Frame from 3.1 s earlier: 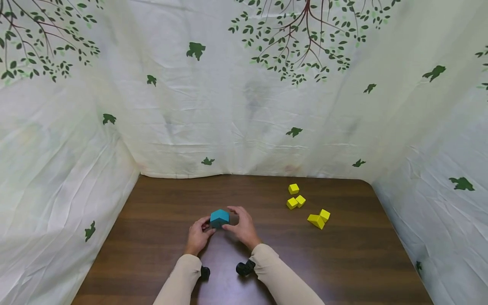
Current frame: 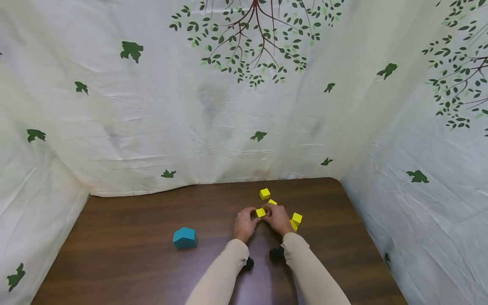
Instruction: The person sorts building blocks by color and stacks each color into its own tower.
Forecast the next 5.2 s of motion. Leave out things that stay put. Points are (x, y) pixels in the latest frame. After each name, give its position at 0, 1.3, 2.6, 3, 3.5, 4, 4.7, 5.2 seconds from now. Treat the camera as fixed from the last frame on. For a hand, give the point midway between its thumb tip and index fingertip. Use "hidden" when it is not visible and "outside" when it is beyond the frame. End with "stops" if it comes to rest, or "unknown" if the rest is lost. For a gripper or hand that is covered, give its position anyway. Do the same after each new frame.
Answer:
yellow cube block: (261, 213) (225, 237) stops
yellow cube block: (273, 202) (273, 202) (273, 202) (273, 202) (270, 204) (268, 205) (260, 212) (244, 225)
left hand: (252, 214) (216, 238) stops
right hand: (255, 212) (219, 237) (242, 225) (263, 210) (263, 206) (263, 207) (254, 214) (238, 226)

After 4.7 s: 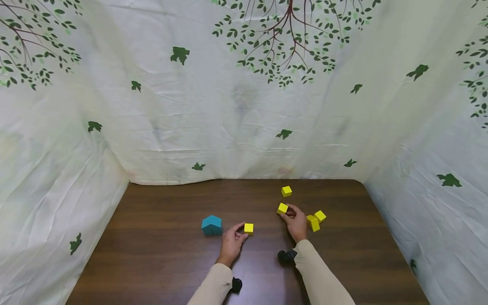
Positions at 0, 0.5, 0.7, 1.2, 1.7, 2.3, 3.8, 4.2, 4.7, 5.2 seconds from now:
yellow cube block: (282, 208) (266, 220) (263, 222) (259, 226) stops
yellow cube block: (287, 191) (287, 191) (287, 191) (287, 191) (287, 191) (287, 191) (287, 191) (286, 192) (286, 195) (283, 205)
right hand: (277, 209) (261, 220) (258, 222) (253, 226) (252, 226) (252, 227) (278, 194) (279, 193) (278, 194) (275, 205)

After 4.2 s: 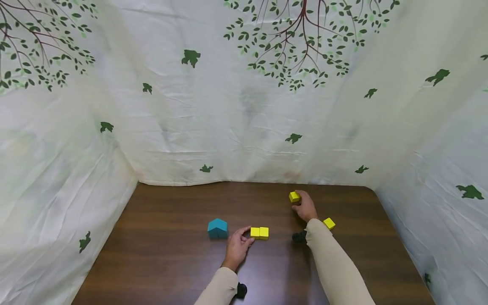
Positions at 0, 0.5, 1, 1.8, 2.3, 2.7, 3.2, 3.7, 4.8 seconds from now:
yellow cube block: (294, 197) (294, 200) (291, 210) (286, 227) (286, 229) (286, 228) (281, 224) (270, 223) (256, 229)
right hand: (287, 198) (286, 199) (283, 210) (281, 227) (280, 230) (280, 229) (276, 225) (265, 223) (251, 228)

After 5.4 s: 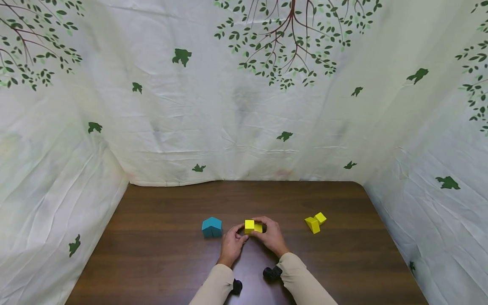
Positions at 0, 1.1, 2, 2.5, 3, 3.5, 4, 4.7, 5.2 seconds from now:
yellow cube block: (321, 218) (321, 218) (320, 217) (322, 217) (322, 217) (323, 217) (318, 212) (287, 217) (271, 219)
right hand: (244, 225) (272, 220) (314, 216) (316, 218) (317, 219) (318, 217) (313, 212) (282, 218) (266, 219)

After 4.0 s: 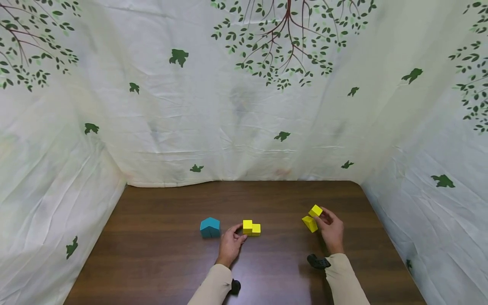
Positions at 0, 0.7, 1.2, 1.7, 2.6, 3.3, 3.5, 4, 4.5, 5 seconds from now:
yellow cube block: (316, 211) (285, 217) (269, 219) (260, 222) (256, 225) stops
right hand: (311, 212) (280, 217) (264, 219) (256, 221) (252, 224) (256, 223) (270, 220) (301, 218) (305, 222) (305, 224)

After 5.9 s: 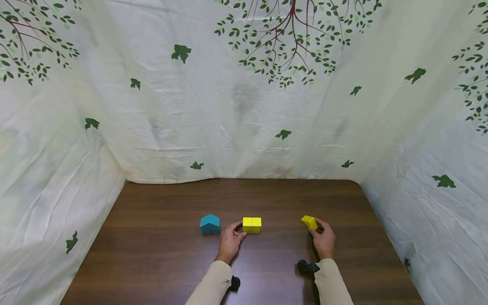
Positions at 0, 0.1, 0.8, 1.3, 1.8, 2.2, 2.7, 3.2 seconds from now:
yellow triangular block: (309, 222) (309, 222) (296, 226) (279, 222) (266, 217) (258, 218) (252, 220) (252, 220)
right hand: (306, 223) (306, 223) (292, 227) (276, 224) (263, 217) (256, 217) (250, 220) (249, 221)

